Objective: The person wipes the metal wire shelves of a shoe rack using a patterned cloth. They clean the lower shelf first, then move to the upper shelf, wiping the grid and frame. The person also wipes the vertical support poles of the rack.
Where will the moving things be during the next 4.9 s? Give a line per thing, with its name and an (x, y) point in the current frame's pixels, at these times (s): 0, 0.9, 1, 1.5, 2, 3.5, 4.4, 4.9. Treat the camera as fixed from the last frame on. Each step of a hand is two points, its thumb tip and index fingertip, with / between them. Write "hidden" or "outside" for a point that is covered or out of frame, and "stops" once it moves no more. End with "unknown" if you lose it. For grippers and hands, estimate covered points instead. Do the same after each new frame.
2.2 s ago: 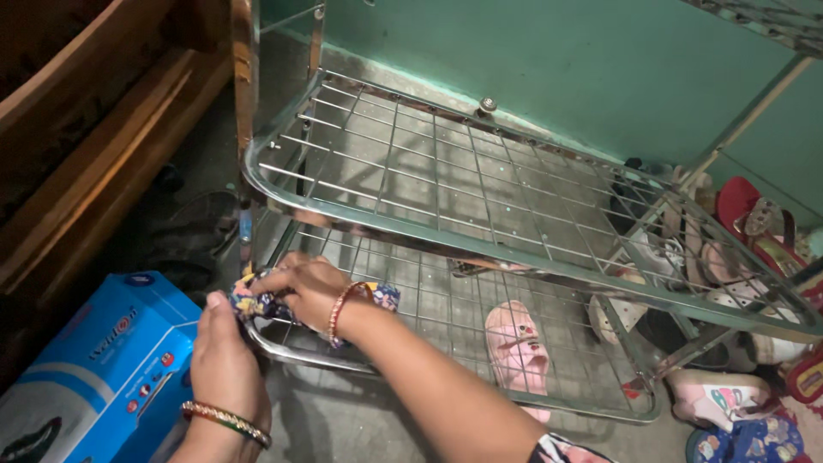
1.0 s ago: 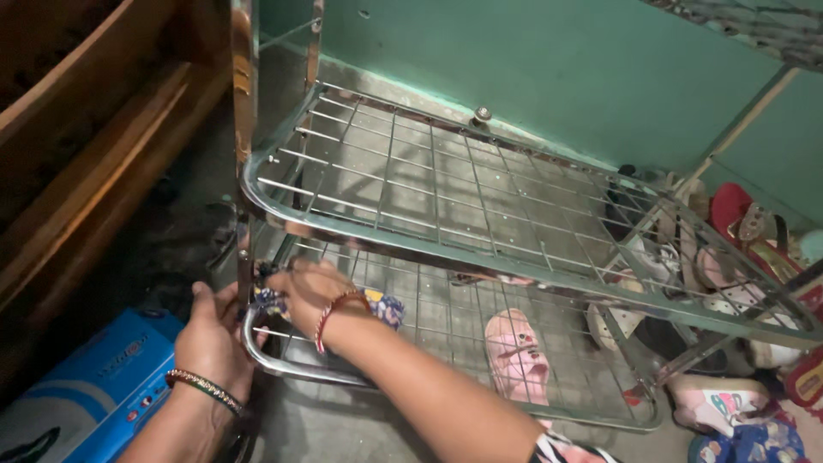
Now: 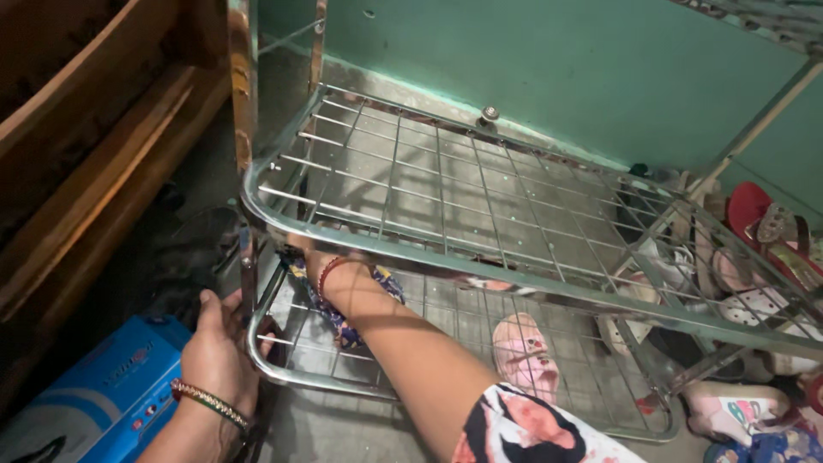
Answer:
navy floral patterned cloth: (321, 286) (329, 292) (315, 291) (319, 285) (300, 297) (306, 331) (329, 312) (335, 282)
left hand: (209, 294)/(255, 291) (203, 309)/(243, 298) (203, 307)/(245, 296) (210, 307)/(248, 296) (213, 307)/(249, 297) (211, 307)/(245, 296) (309, 343)/(298, 307) (308, 338)/(289, 290)
right hand: (296, 235)/(304, 234) (298, 251)/(306, 255) (319, 274)/(296, 254) (305, 278)/(305, 265) (287, 314)/(296, 295) (288, 353)/(301, 333) (328, 312)/(338, 289) (332, 275)/(342, 267)

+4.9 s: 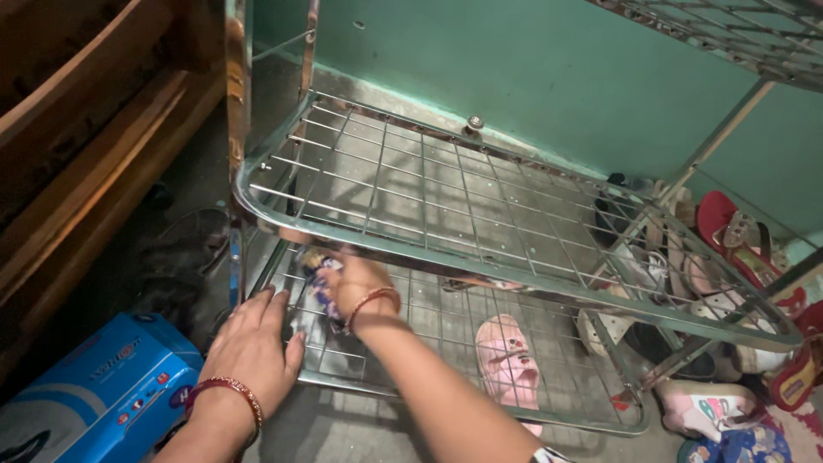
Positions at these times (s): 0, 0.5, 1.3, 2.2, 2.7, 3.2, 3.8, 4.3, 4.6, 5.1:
navy floral patterned cloth: (324, 283) (317, 296) (336, 285) (358, 347) (384, 367) (267, 343) (365, 349) (411, 298) (360, 290) (407, 362)
left hand: (297, 336)/(279, 290) (297, 337)/(282, 288) (324, 362)/(293, 305) (349, 385)/(335, 392) (333, 392)/(339, 372) (255, 348)/(311, 335) (329, 343)/(369, 334) (338, 345)/(382, 347) (334, 345)/(379, 347) (336, 338)/(379, 346)
right hand: (321, 277)/(331, 269) (319, 296)/(295, 292) (335, 302)/(335, 274) (382, 355)/(352, 347) (400, 388)/(374, 369) (277, 356)/(247, 346) (371, 353)/(346, 342) (408, 301)/(396, 287) (364, 301)/(350, 282) (422, 383)/(396, 364)

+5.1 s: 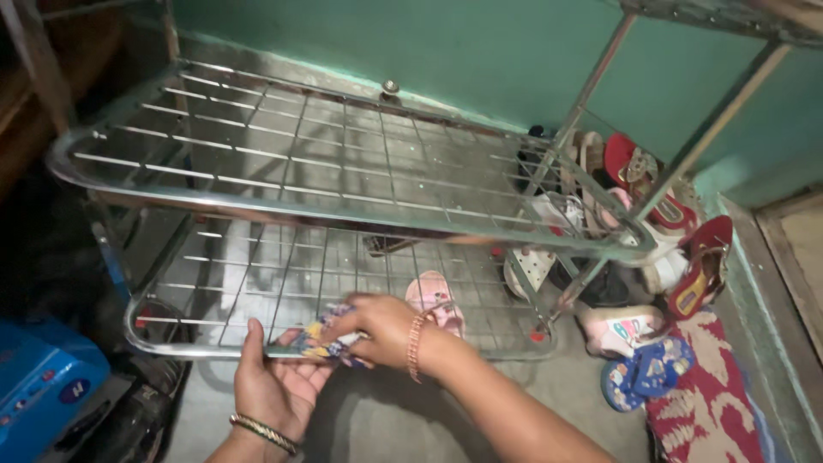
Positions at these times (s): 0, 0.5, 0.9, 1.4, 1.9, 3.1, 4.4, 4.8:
navy floral patterned cloth: (329, 336) (408, 337) (379, 328) (352, 295) (346, 318) (420, 347) (441, 291) (434, 293)
left hand: (250, 323)/(304, 324) (290, 330)/(299, 344) (321, 375)/(331, 301) (325, 372)/(331, 300) (323, 375)/(336, 293) (322, 376)/(337, 296) (398, 305)/(368, 274) (389, 298)/(370, 276)
right hand: (348, 355)/(318, 340) (433, 349)/(403, 356) (400, 338)/(366, 342) (366, 315)/(341, 302) (361, 336)/(332, 329) (445, 369)/(414, 372) (441, 281)/(444, 264) (440, 290)/(430, 278)

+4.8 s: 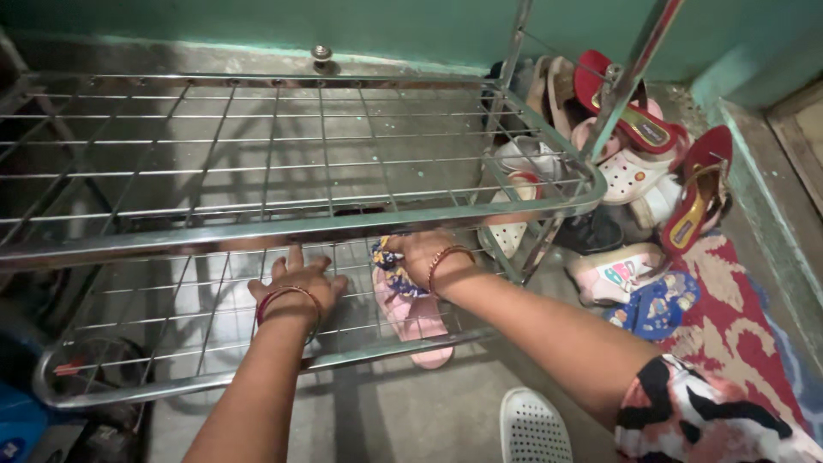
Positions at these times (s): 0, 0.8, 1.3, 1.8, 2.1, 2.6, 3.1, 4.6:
navy floral patterned cloth: (396, 266) (415, 328) (401, 341) (394, 333) (468, 311) (439, 275) (404, 276) (440, 315)
left hand: (345, 281)/(326, 259) (364, 326)/(350, 292) (364, 318)/(354, 288) (366, 319)/(351, 289) (366, 319)/(351, 290) (367, 321)/(352, 290) (367, 322)/(351, 290) (362, 312)/(340, 293)
right hand: (400, 263)/(390, 251) (448, 349)/(415, 330) (432, 365)/(403, 345) (416, 355)/(393, 334) (464, 313)/(444, 291) (463, 288)/(430, 269) (413, 318)/(405, 275) (469, 317)/(437, 314)

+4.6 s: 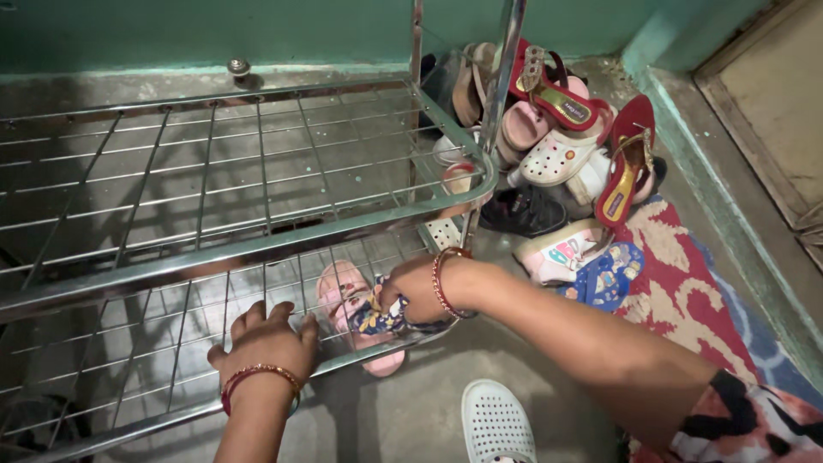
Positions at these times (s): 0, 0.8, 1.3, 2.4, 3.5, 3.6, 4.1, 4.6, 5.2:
navy floral patterned cloth: (386, 313) (261, 277) (313, 287) (278, 273) (296, 302) (295, 301) (344, 290) (259, 289) (246, 314)
left hand: (308, 319)/(286, 303) (262, 293)/(254, 272) (301, 301)/(315, 292) (287, 281)/(276, 273) (281, 315)/(289, 306) (281, 315)/(288, 304) (334, 301)/(333, 294) (246, 278)/(238, 285) (311, 273)/(298, 280)
right hand: (414, 311)/(385, 311) (373, 296)/(366, 248) (378, 295)/(368, 259) stops

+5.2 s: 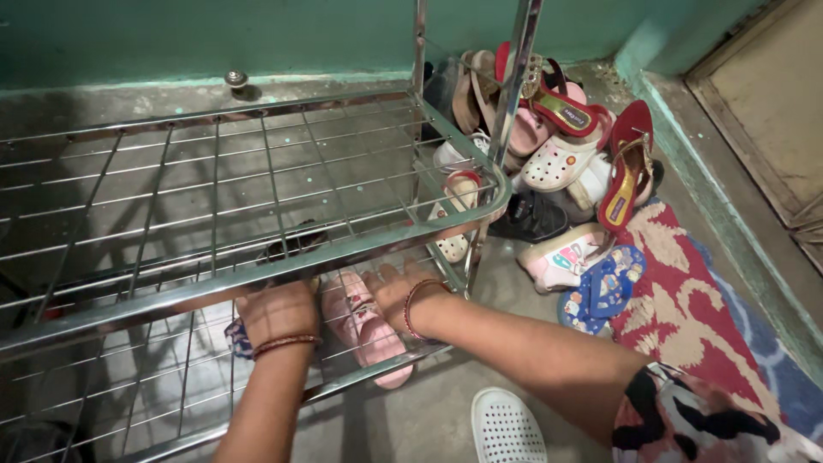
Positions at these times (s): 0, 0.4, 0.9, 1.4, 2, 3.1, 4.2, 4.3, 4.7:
navy floral patterned cloth: (244, 332) (288, 305) (219, 323) (259, 339) (264, 350) (303, 341) (262, 346) (261, 342) (218, 314)
left hand: (310, 287)/(297, 295) (285, 306)/(285, 306) (209, 337)/(210, 326) (258, 356)/(256, 349) (275, 388)/(263, 370) (304, 359)/(288, 345) (251, 372)/(256, 355) (249, 368)/(253, 352) (219, 284)/(206, 283)
right hand: (376, 311)/(366, 273) (368, 328)/(367, 278) (329, 405)/(294, 340) (336, 394)/(326, 353) (340, 395)/(330, 353) (330, 399)/(321, 308) (332, 401)/(322, 316) stops

